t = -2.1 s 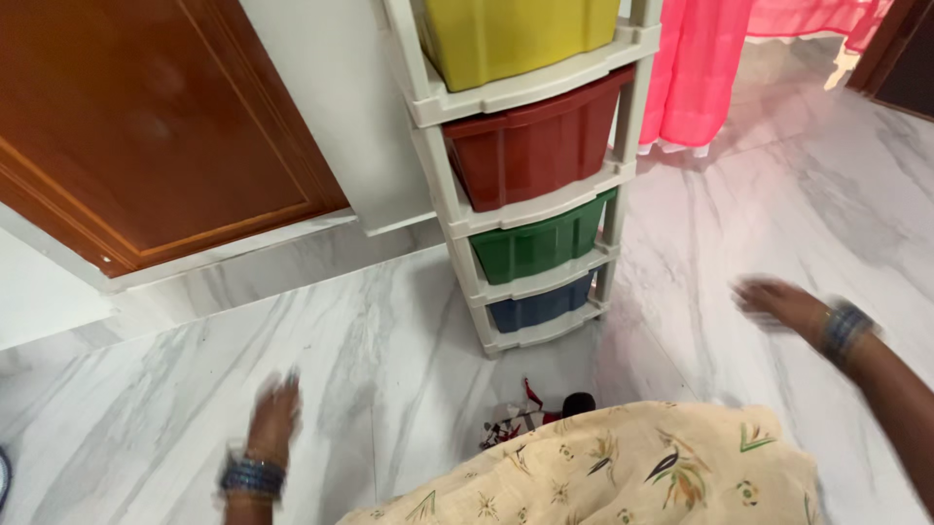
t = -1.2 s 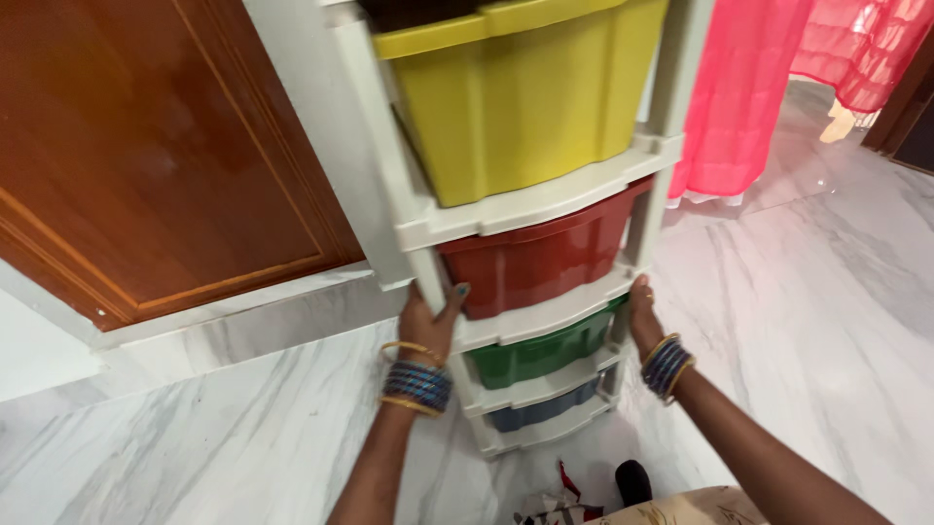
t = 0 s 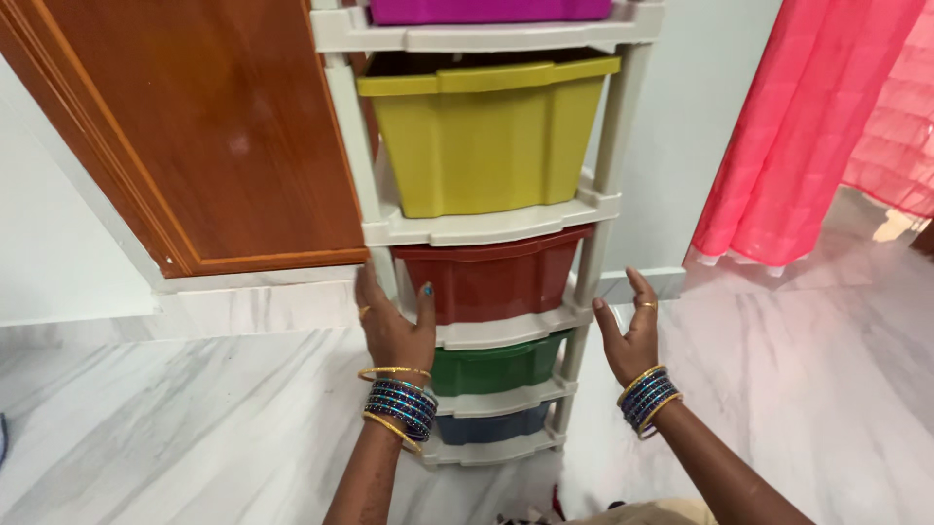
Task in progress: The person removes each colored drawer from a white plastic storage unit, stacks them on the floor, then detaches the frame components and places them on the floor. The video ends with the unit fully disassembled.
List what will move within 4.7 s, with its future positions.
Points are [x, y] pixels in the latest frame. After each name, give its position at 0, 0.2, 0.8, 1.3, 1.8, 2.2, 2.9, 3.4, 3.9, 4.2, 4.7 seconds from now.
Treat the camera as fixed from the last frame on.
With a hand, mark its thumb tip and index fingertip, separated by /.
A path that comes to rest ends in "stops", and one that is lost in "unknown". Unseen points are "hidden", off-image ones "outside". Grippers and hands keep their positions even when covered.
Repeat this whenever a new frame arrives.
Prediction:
red plastic drawer: [490, 277] [490, 277] [497, 268] [506, 281] [517, 294] [521, 309] [527, 311] [524, 313] [541, 363] [573, 404] [620, 466]
left hand: [429, 287]/[368, 258] [428, 285]/[389, 258] [448, 266]/[416, 251] [464, 281]/[412, 261] [466, 309]/[437, 274] [463, 335]/[438, 297] [440, 350]/[435, 316] [417, 321]/[429, 305] [424, 407]/[428, 372] [445, 485]/[432, 428] outside/[429, 501]
right hand: [598, 304]/[631, 270] [584, 296]/[600, 268] [541, 264]/[577, 217] [551, 279]/[587, 220] [575, 306]/[609, 240] [592, 330]/[620, 256] [639, 324]/[636, 272] [646, 271]/[611, 268] [692, 338]/[649, 330] [781, 409]/[707, 365] [881, 485]/[785, 444]

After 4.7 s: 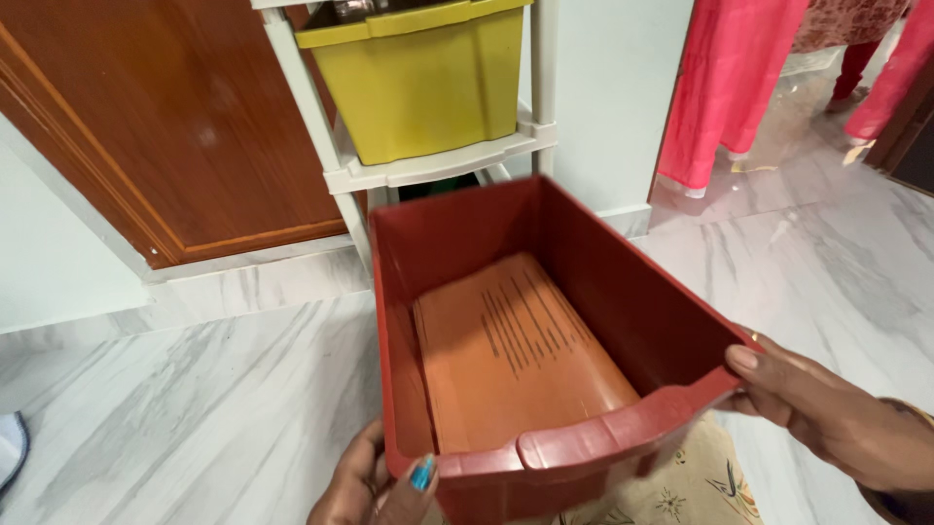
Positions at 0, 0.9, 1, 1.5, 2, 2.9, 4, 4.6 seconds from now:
red plastic drawer: [537, 350] [738, 273] [718, 250] [625, 296] [621, 314] [634, 308] stops
left hand: [418, 457]/[395, 420] [625, 324]/[624, 297] [628, 301]/[623, 275] [588, 348]/[578, 325] [596, 372]/[585, 346] [433, 306]/[438, 304] [433, 301]/[443, 305] [437, 305]/[445, 308]
right hand: [747, 348]/[687, 337] [911, 295]/[877, 299] [900, 278]/[864, 280] [711, 324]/[697, 318] [692, 343]/[685, 338] [544, 263]/[536, 277] [539, 280]/[529, 286] [542, 281]/[532, 282]

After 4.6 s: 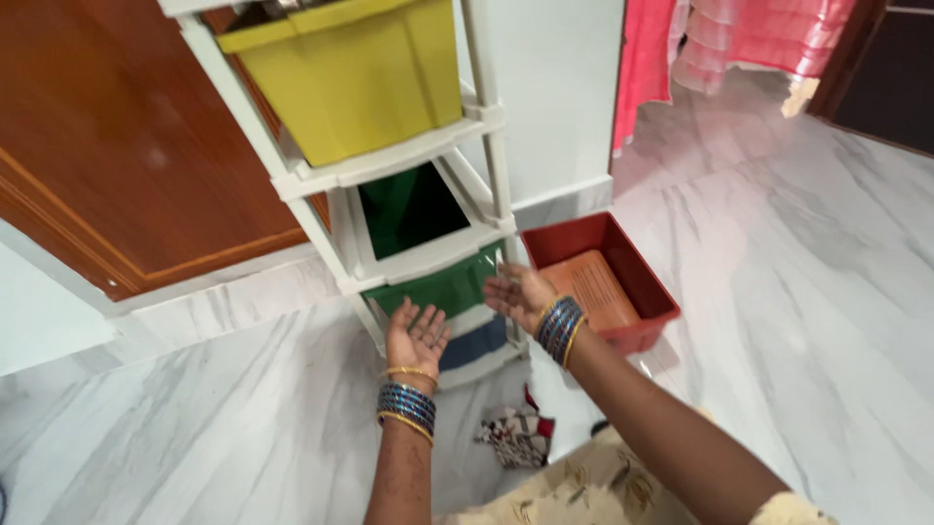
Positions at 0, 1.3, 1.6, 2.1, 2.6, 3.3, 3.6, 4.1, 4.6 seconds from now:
green plastic drawer: [438, 287] [438, 290] [441, 301] [447, 316] [451, 323] [457, 337] [454, 331] [452, 334] [473, 375]
left hand: [405, 302]/[416, 304] [407, 324]/[423, 322] [410, 349]/[426, 347] [417, 384]/[436, 381] [425, 400]/[442, 395] [379, 451]/[386, 446] [376, 417]/[378, 404] [394, 406]/[396, 388] [410, 500]/[398, 465]
right hand: [506, 265]/[497, 267] [509, 289]/[495, 292] [523, 312]/[506, 313] [540, 339]/[518, 340] [561, 340]/[546, 346] [568, 319]/[549, 322] [546, 314]/[540, 304] [533, 328]/[526, 308] [578, 373]/[567, 355]

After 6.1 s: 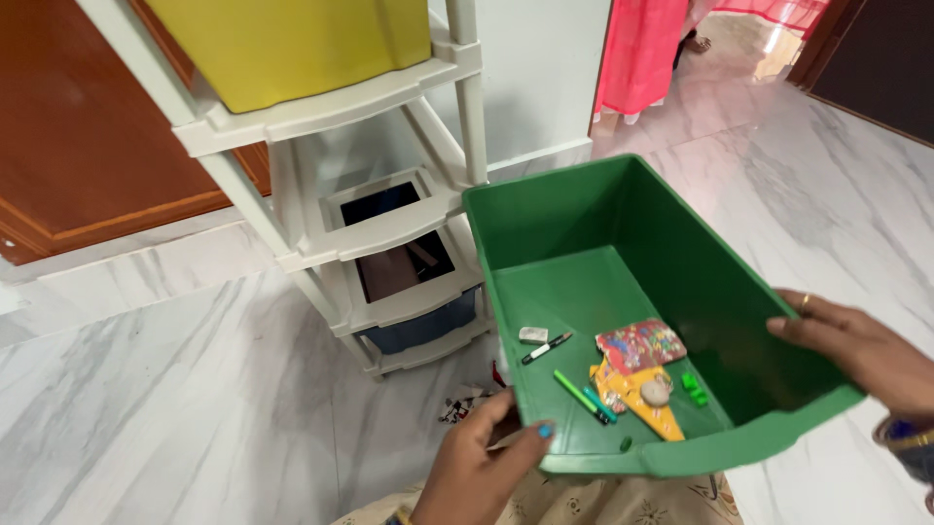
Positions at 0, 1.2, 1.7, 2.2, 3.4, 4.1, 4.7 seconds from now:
green plastic drawer: [628, 321] [601, 229] [588, 232] [580, 254] stops
left hand: [542, 431]/[541, 389] [554, 293]/[549, 272] [546, 292]/[541, 273] [544, 310]/[539, 293] [444, 338]/[446, 329] [398, 342]/[411, 341] [396, 335]/[410, 334]
right hand: [784, 322]/[772, 303] [692, 245]/[682, 236] [673, 244]/[667, 235] [657, 266]/[654, 260] [480, 324]/[475, 316] [477, 317]/[471, 315] [471, 309]/[463, 311]

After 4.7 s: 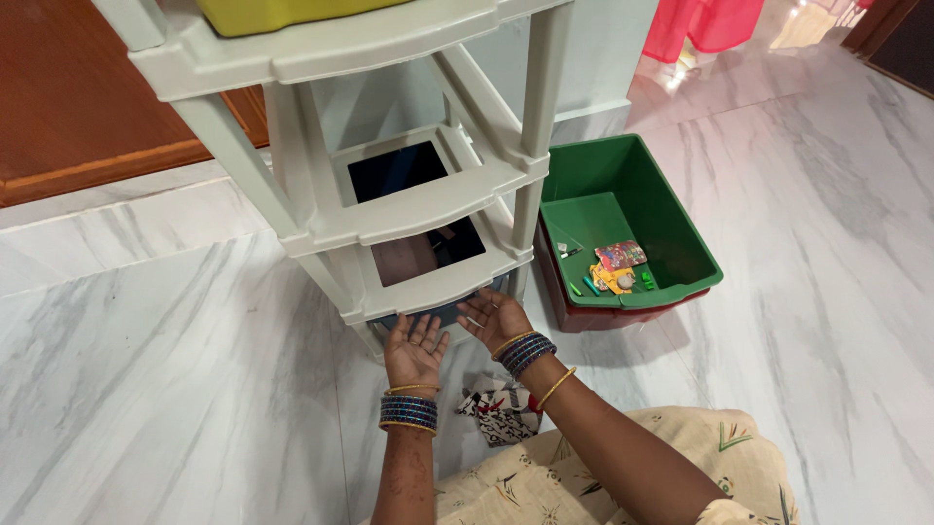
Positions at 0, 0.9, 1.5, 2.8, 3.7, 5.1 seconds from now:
white plastic storage rack: [416, 209] [416, 209] [416, 209] [416, 209] [401, 186] [400, 203]
blue plastic drawer: [441, 302] [441, 311] [453, 349] [453, 363] [455, 351] [467, 381]
left hand: [400, 315]/[413, 312] [419, 360]/[430, 358] [432, 428]/[447, 423] [398, 397]/[362, 386] [379, 295]/[323, 291] [389, 423]/[386, 413]
right hand: [484, 289]/[474, 290] [498, 337]/[488, 339] [519, 401]/[511, 398] [517, 344]/[540, 305] [487, 257]/[514, 233] [543, 353]/[553, 341]

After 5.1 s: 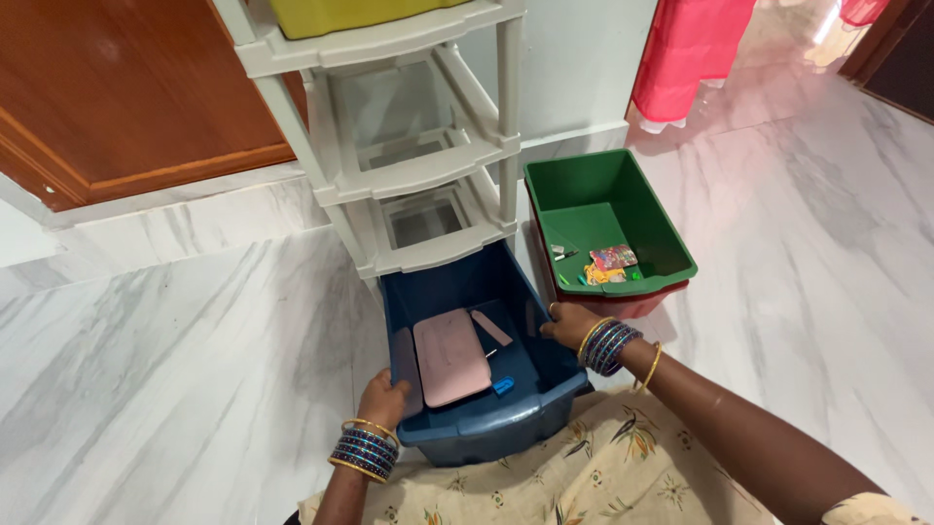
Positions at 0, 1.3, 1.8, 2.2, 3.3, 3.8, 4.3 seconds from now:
blue plastic drawer: [474, 350] [536, 378] [591, 359] [616, 328] [655, 266] [644, 247] [637, 228]
left hand: [406, 383]/[405, 377] [431, 384]/[438, 394] [477, 360]/[485, 365] [508, 328]/[518, 329] [570, 274]/[567, 270] [573, 260]/[563, 247] [573, 253]/[560, 229]
right hand: [543, 329]/[554, 321] [612, 310]/[618, 307] [673, 284]/[672, 266] [703, 270]/[697, 266] [746, 228]/[748, 220] [730, 215]/[728, 211] [720, 202]/[714, 203]

